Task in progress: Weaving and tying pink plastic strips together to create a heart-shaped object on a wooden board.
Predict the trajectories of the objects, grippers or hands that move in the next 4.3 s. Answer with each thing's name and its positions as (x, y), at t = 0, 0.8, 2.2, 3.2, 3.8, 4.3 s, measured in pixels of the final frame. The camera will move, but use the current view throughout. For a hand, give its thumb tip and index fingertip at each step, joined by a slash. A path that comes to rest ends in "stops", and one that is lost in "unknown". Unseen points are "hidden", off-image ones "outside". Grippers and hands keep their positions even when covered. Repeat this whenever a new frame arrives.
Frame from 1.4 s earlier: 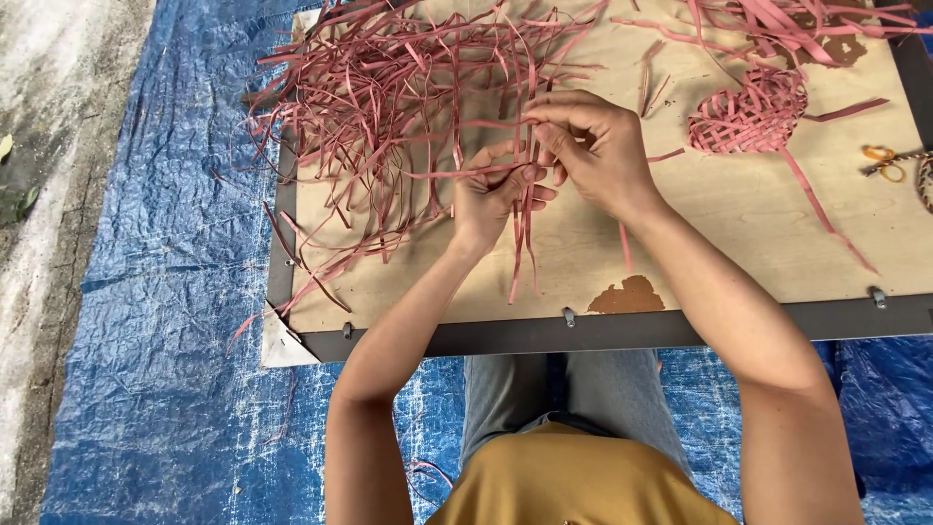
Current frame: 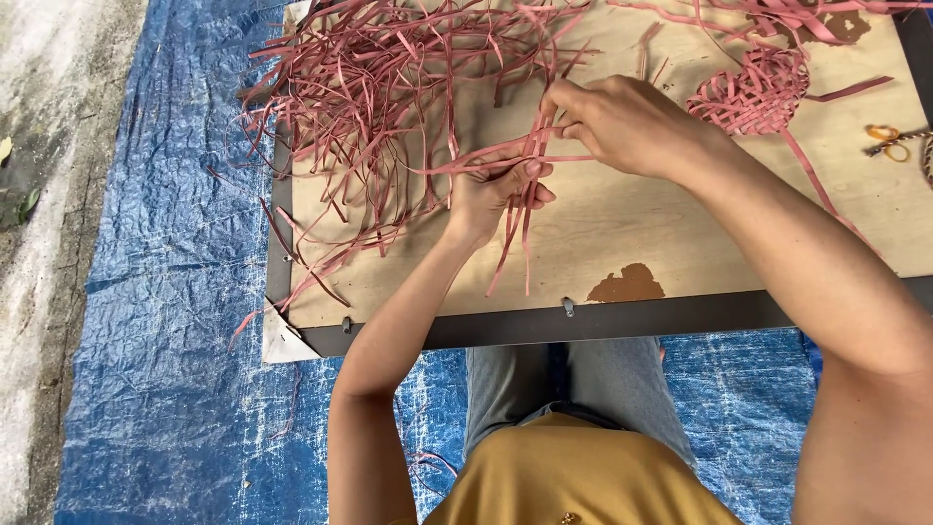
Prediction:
left hand: (537, 163)/(541, 145) (528, 159)/(533, 135) (528, 166)/(534, 145) (541, 183)/(552, 180) (542, 175)/(544, 172) (544, 177)/(546, 174)
right hand: (581, 126)/(557, 121) (565, 108)/(549, 103) (623, 104)/(595, 124) (573, 182)/(559, 175) (550, 181)/(546, 168) (554, 180)/(551, 182)

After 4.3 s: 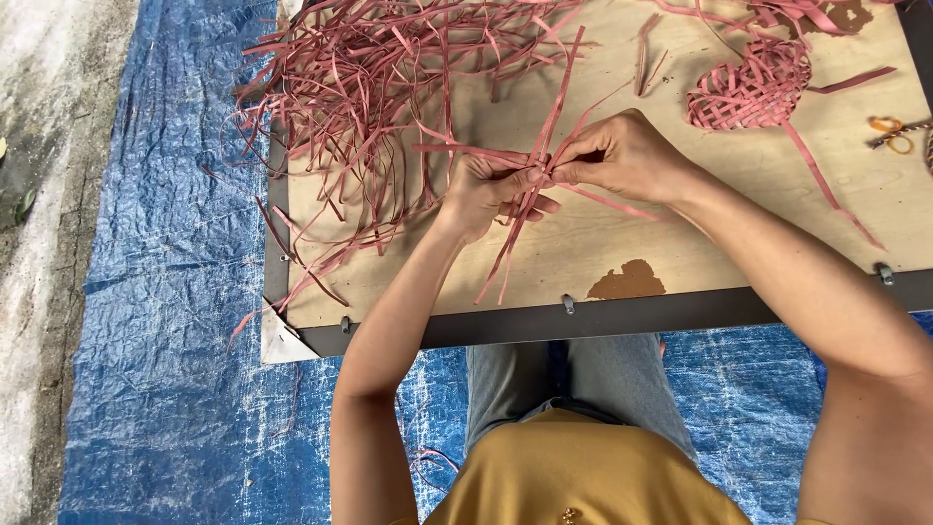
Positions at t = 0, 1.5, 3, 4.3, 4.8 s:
interlaced bunch of pink plastic strips: (539, 166) (504, 144) (528, 169) (536, 160) (532, 158)
left hand: (545, 171)/(547, 168) (501, 143)/(508, 134) (533, 166)/(538, 174) (535, 158)/(544, 161) (533, 156)/(542, 159)
right hand: (556, 174)/(553, 176) (522, 145)/(495, 124) (444, 120)/(450, 121) (608, 11)/(541, 48) (595, 58)/(574, 24)

